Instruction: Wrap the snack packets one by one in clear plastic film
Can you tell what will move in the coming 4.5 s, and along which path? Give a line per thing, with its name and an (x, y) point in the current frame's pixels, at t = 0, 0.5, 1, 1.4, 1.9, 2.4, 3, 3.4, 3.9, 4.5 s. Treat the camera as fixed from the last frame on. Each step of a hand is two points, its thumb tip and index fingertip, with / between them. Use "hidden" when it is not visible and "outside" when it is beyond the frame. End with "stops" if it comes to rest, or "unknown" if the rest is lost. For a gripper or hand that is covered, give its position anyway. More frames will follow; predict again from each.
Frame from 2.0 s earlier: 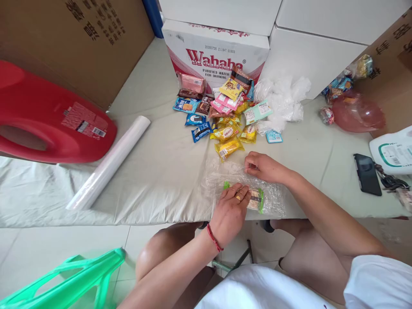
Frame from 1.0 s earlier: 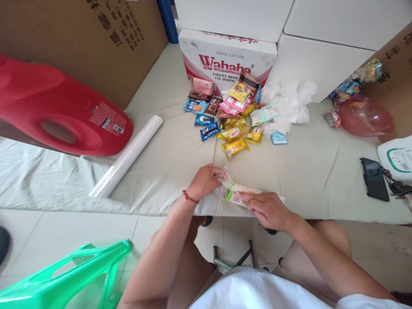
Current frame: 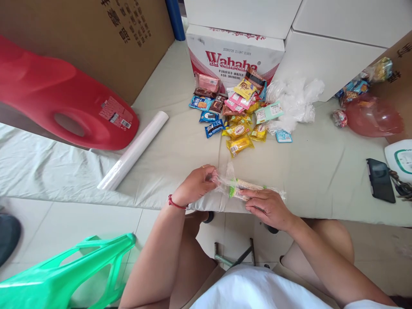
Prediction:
green-edged cracker packet: (247, 191) (246, 190) (244, 189) (244, 189) (250, 192) (252, 194) (253, 194) (264, 201) (266, 188) (266, 172)
clear plastic film sheet: (243, 189) (243, 188) (241, 188) (244, 189) (254, 191) (256, 194) (257, 195) (266, 200) (268, 188) (267, 174)
left hand: (218, 184)/(214, 183) (222, 184)/(219, 158) (220, 182)/(216, 181) (234, 181)/(227, 180) (241, 191)/(252, 188) (242, 187)/(233, 169) (244, 191)/(236, 179) (257, 204)/(251, 199) (266, 196)/(264, 196) (269, 188)/(269, 177)
right hand: (248, 206)/(247, 209) (251, 207)/(249, 209) (239, 206)/(233, 187) (242, 205)/(231, 193) (250, 216)/(242, 208) (278, 196)/(270, 193) (276, 194)/(276, 189) (283, 199)/(282, 201) (279, 192)/(271, 181) (271, 178)/(269, 172)

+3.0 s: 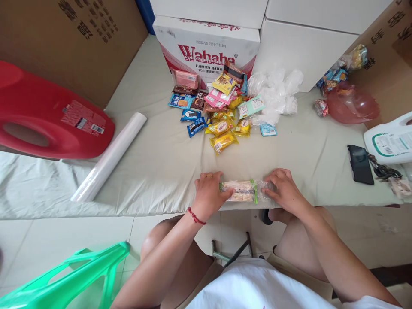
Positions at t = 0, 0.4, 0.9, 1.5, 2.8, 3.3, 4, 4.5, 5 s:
green-edged cracker packet: (239, 191) (251, 196) (252, 183) (250, 168) (334, 118) stops
clear plastic film sheet: (243, 191) (252, 195) (253, 183) (251, 169) (334, 118) stops
clear plastic film sheet: (258, 119) (258, 119) (258, 119) (258, 119) (258, 119) (258, 119) (255, 146) (256, 143) (263, 155)
left hand: (231, 189)/(223, 177) (245, 199)/(239, 195) (252, 191)/(251, 191) (254, 183)/(254, 171) (259, 168)/(258, 171) (235, 167)/(235, 167) (258, 156)/(251, 151) (246, 142)/(241, 148) (252, 145)/(246, 147)
right hand: (263, 188)/(263, 182) (269, 192)/(268, 194) (264, 186)/(256, 176) (255, 173)/(254, 166) (346, 103)/(333, 109) (300, 120)/(303, 126) (260, 149)/(260, 151) (267, 147)/(268, 148) (282, 138)/(270, 144)

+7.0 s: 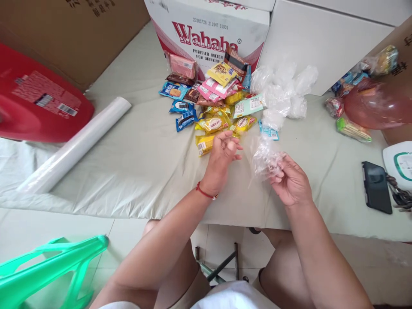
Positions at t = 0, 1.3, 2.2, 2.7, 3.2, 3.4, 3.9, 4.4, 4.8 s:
clear plastic film sheet: (267, 159) (239, 158) (248, 158) (257, 172) (241, 162) (236, 174) (239, 181) (228, 188) (221, 193)
left hand: (234, 142)/(234, 136) (232, 142)/(227, 152) (218, 140)/(211, 152) (235, 162)/(232, 175) (206, 142)/(208, 156) stops
right hand: (275, 162)/(278, 161) (247, 167)/(249, 170) (280, 160)/(283, 163) (251, 176)/(241, 165) (245, 188)/(244, 194) (231, 221)/(230, 230) (251, 192)/(229, 188) (269, 187)/(267, 189) (238, 170)/(242, 171)

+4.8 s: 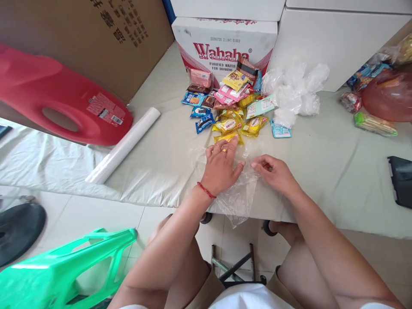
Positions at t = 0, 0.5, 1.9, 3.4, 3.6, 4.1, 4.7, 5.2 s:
clear plastic film sheet: (237, 185) (254, 200) (255, 187) (263, 185) (269, 181) (261, 184) (263, 186) (264, 180)
left hand: (242, 163)/(238, 137) (248, 173)/(237, 171) (213, 159)/(210, 171) (233, 159)/(239, 156) (230, 158)/(235, 151) (221, 145)/(223, 148) (249, 165)/(256, 167) (255, 168)/(258, 159)
right hand: (252, 164)/(255, 166) (277, 171)/(275, 174) (286, 162)/(288, 166) (259, 173)/(251, 168) (232, 186)/(235, 167) (218, 204)/(216, 182) (218, 204)/(213, 187) (252, 190)/(244, 191)

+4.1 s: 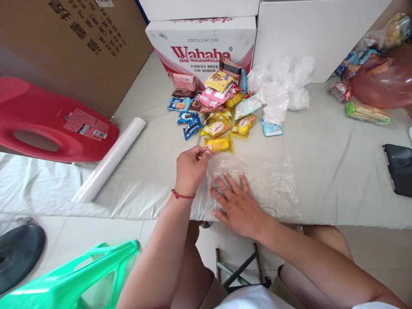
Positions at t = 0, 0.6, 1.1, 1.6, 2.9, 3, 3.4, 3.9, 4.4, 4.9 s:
mint green snack packet: (249, 106) (249, 106) (249, 106) (249, 106) (243, 180) (241, 180) (240, 175) stops
yellow cake packet: (244, 125) (244, 125) (244, 125) (244, 125) (244, 125) (244, 125) (241, 128) (259, 154) (251, 188) (264, 191)
left hand: (209, 151)/(212, 153) (240, 168)/(248, 170) (248, 171)/(250, 160) (248, 165)/(251, 157) (237, 152)/(243, 147) (239, 154)/(244, 149) (242, 158)/(245, 149) (237, 151)/(243, 147) stops
right hand: (212, 212)/(209, 189) (212, 211)/(206, 194) (242, 196)/(236, 197) (249, 104)/(239, 100) (243, 193)/(238, 170) (245, 191)/(238, 169) (253, 129)/(237, 123) (259, 161)/(246, 143) (262, 195)/(254, 164) (267, 195)/(262, 183)

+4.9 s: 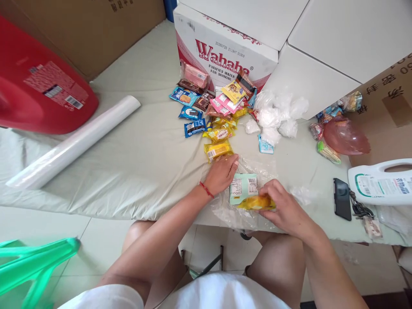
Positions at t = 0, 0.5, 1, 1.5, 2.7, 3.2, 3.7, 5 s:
clear plastic film sheet: (245, 194) (246, 193) (251, 193) (253, 195) (248, 195) (236, 206) (234, 201) (246, 196)
yellow cake packet: (256, 203) (238, 186) (244, 183) (245, 183) (247, 188) (242, 193) (240, 183) (242, 174)
crumpled clear film piece: (303, 195) (303, 195) (307, 228) hidden (289, 130) stops
left hand: (239, 162)/(241, 160) (246, 177)/(245, 168) (244, 188)/(248, 177) (244, 186)/(247, 177) (244, 193)/(248, 187) (236, 187)/(231, 171) (220, 178)/(231, 168) (240, 186)/(243, 178)
right hand: (258, 207)/(256, 196) (253, 199)/(241, 179) (306, 221)/(307, 215) unknown

